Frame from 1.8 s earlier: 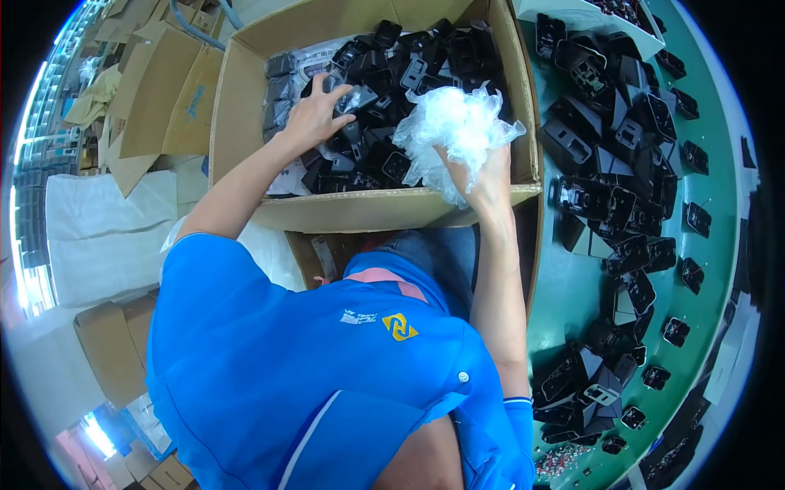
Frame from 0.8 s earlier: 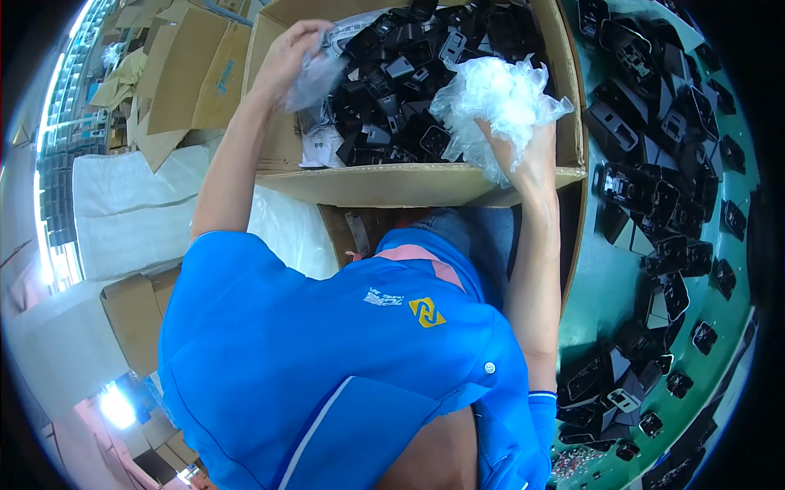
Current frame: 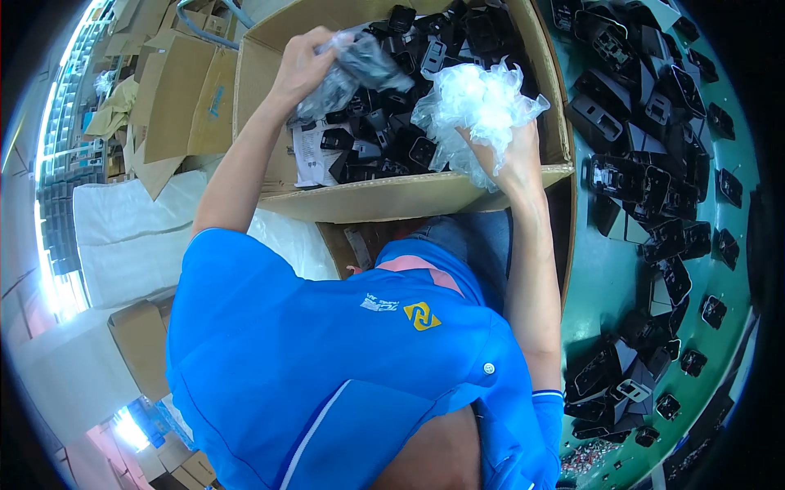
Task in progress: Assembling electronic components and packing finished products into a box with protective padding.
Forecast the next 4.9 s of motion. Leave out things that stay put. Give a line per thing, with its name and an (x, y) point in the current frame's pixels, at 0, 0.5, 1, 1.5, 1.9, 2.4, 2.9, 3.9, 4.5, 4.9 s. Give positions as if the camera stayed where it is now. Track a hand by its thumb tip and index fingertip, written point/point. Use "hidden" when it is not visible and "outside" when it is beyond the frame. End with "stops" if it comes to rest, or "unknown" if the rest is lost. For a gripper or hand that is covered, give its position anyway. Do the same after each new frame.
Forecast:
large wad of clear plastic bags: (476, 113) (475, 112) (480, 112) (475, 110) (475, 112) (477, 114) (475, 111) (460, 111) (525, 120) (539, 120)
small bunch of clear plastic bags: (347, 71) (301, 122) (335, 55) (369, 1) (299, 87) (339, 29) (380, 7) (397, 39) hidden hidden
left hand: (347, 46)/(344, 47) (306, 116)/(315, 98) (331, 35)/(333, 34) outside (298, 98)/(306, 85) (325, 26)/(330, 17) outside (370, 22)/(385, 13) (550, 88)/(558, 57) (526, 185)/(534, 73)
right hand: (462, 128)/(478, 99) (460, 128)/(479, 99) (461, 130)/(477, 98) (457, 135)/(473, 98) (459, 137)/(481, 96) (461, 135)/(478, 96) (461, 134)/(478, 96) (452, 121)/(456, 74) (492, 127)/(535, 82) (508, 120)/(590, 84)

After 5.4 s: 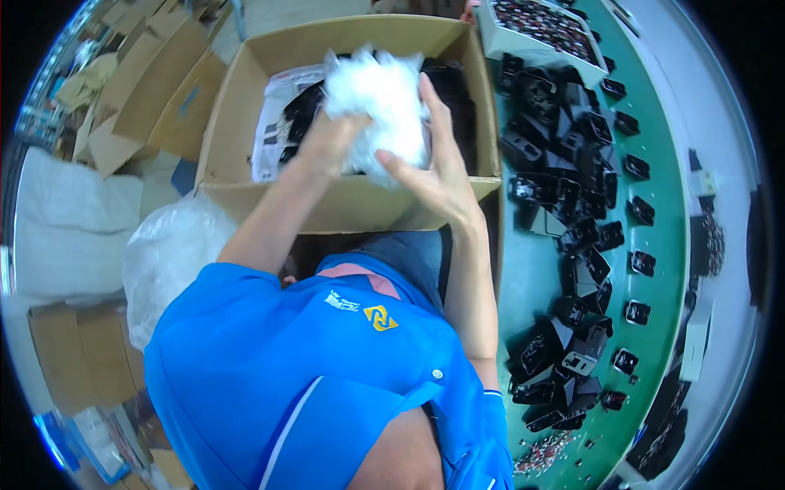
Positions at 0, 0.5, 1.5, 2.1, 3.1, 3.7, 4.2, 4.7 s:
large wad of clear plastic bags: (374, 108) (124, 250) hidden hidden hidden hidden hidden hidden
small black component with red wire: hidden hidden hidden hidden (601, 376) (600, 381) (591, 426) (564, 402)
left hand: (368, 122)/(368, 80) (136, 258)/(122, 253) (275, 136)/(277, 123) (322, 88)/(321, 76) outside (613, 273)/(633, 283) (595, 314)/(600, 322) (587, 328)/(598, 339)
right hand: (383, 156)/(417, 89) (405, 150)/(416, 133) (408, 147)/(417, 139) outside unknown

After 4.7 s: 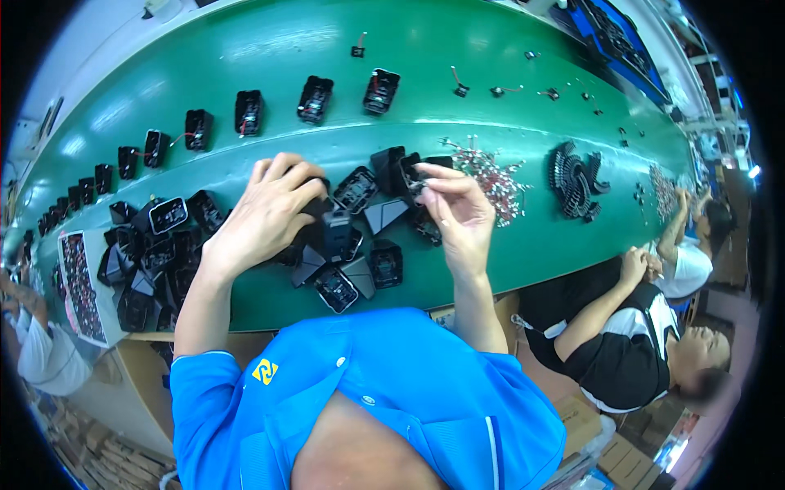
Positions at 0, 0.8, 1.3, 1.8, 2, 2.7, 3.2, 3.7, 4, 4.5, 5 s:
black plastic housing: (314, 208) (302, 207) (312, 195) (372, 212) (373, 182) (426, 92) (399, 91) stops
black plastic housing: (355, 189) (355, 189) (355, 189) (355, 189) (355, 189) (355, 189) (325, 158) (272, 125) (261, 139) (289, 147) (311, 158)
small black component with red wire: (418, 186) (356, 221) (335, 211) hidden hidden hidden hidden hidden hidden hidden hidden
small black component with red wire: (461, 89) (461, 89) (461, 89) (461, 89) (461, 89) (461, 89) (443, 86) (324, 184) (253, 262) (239, 229) (252, 206)
left hand: (306, 217)/(317, 197) (312, 240)/(302, 162) (299, 206)/(305, 152) (361, 234)/(359, 179) (357, 208)/(357, 158) (283, 170)/(271, 146) (312, 153)/(313, 132) (272, 131)/(306, 112) (261, 144)/(294, 113) (267, 154)/(273, 112) (284, 174)/(288, 128)
right hand: (423, 199)/(429, 187) (347, 242)/(351, 226) (332, 226)/(327, 221) (362, 215)/(367, 196) (363, 206)/(368, 182) (427, 114)/(430, 95) (447, 96)/(445, 81) (374, 189)/(374, 173) (306, 251)/(296, 244) (313, 217)/(308, 210) (322, 191)/(313, 185)

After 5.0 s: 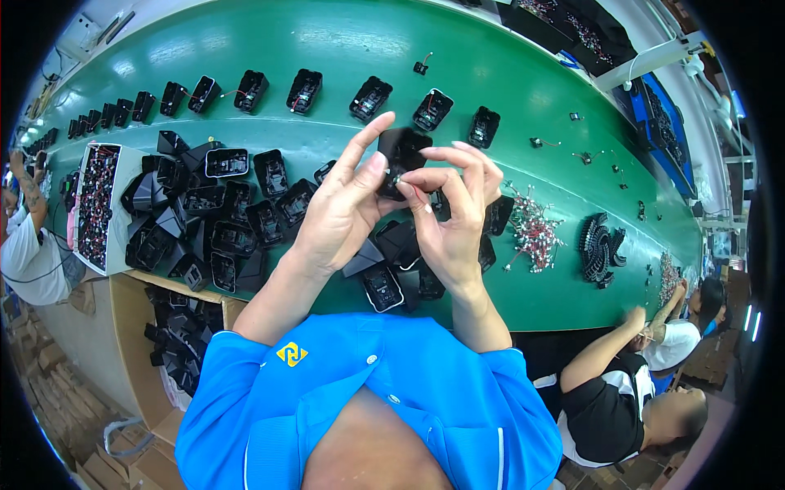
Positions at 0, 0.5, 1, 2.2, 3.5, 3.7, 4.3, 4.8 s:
black plastic housing: (402, 159) (443, 192) (454, 153) (497, 132) stops
black plastic housing: (326, 173) (326, 173) (326, 173) (355, 146) (362, 171) (365, 175) (426, 187) (438, 177)
small black component with red wire: (536, 142) (536, 142) (536, 142) (530, 132) (332, 219) (351, 207) hidden hidden
left hand: (382, 165)/(391, 124) (427, 225)/(430, 155) (418, 190)/(420, 151) (350, 145)/(381, 121) (356, 155)/(368, 114) (360, 161)/(378, 124) (417, 214)/(406, 146) (423, 198)/(427, 158)
right hand: (406, 192)/(403, 184) (427, 207)/(435, 192) (438, 184)/(451, 169) (524, 139)/(523, 132) (385, 207)/(387, 202) (392, 198)/(394, 193) (418, 201)/(421, 180) (413, 213)/(431, 195)

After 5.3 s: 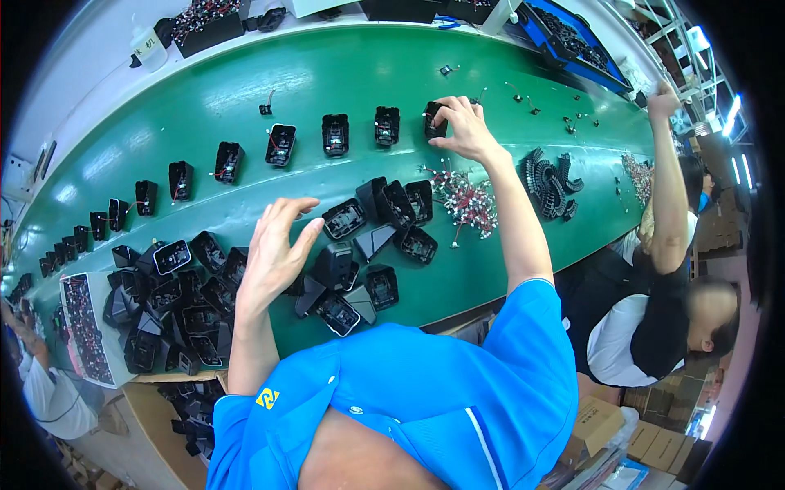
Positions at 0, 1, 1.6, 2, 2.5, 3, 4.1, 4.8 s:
black plastic housing: (435, 120) (415, 128) stops
black plastic housing: (343, 219) (299, 198) (268, 182) (269, 192) (294, 192) (300, 191) (457, 116) (440, 126)
black plastic housing: hidden hidden hidden hidden hidden hidden (282, 274) (312, 212)
small black component with red wire: (265, 108) hidden (300, 227) (290, 259) (295, 205) hidden hidden hidden
left hand: (321, 227)/(313, 207) (286, 204)/(296, 173) (252, 177)/(252, 144) (241, 193)/(255, 154) (262, 188)/(279, 160) (304, 187)/(296, 158) (368, 262)/(358, 220) (329, 207)/(321, 178)
right hand: (434, 142)/(438, 125) (266, 110)/(267, 104) (301, 236)/(309, 218) (305, 264)/(296, 259) (318, 212)/(309, 207) (327, 209)/(320, 202) (453, 137)/(458, 122) (467, 116)/(465, 102)

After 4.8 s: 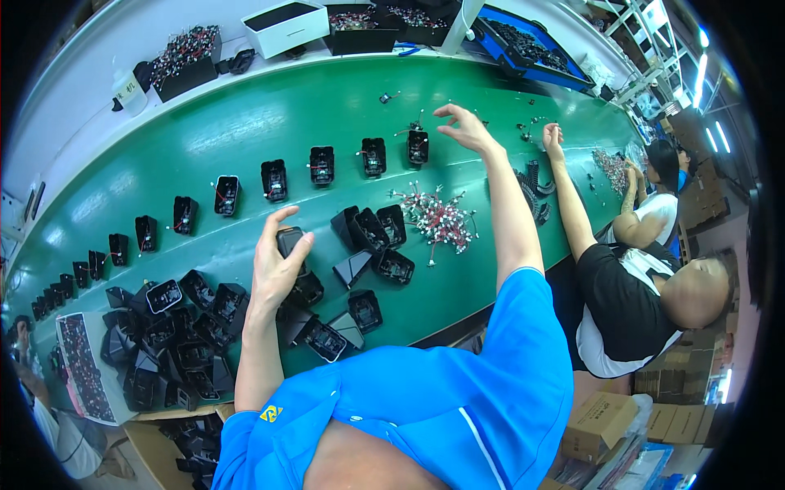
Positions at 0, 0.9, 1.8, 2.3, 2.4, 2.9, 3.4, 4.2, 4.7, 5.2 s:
left hand: (307, 239)/(298, 213) (294, 248)/(283, 219) unknown
right hand: (433, 139)/(430, 125) (375, 100)/(373, 93) unknown

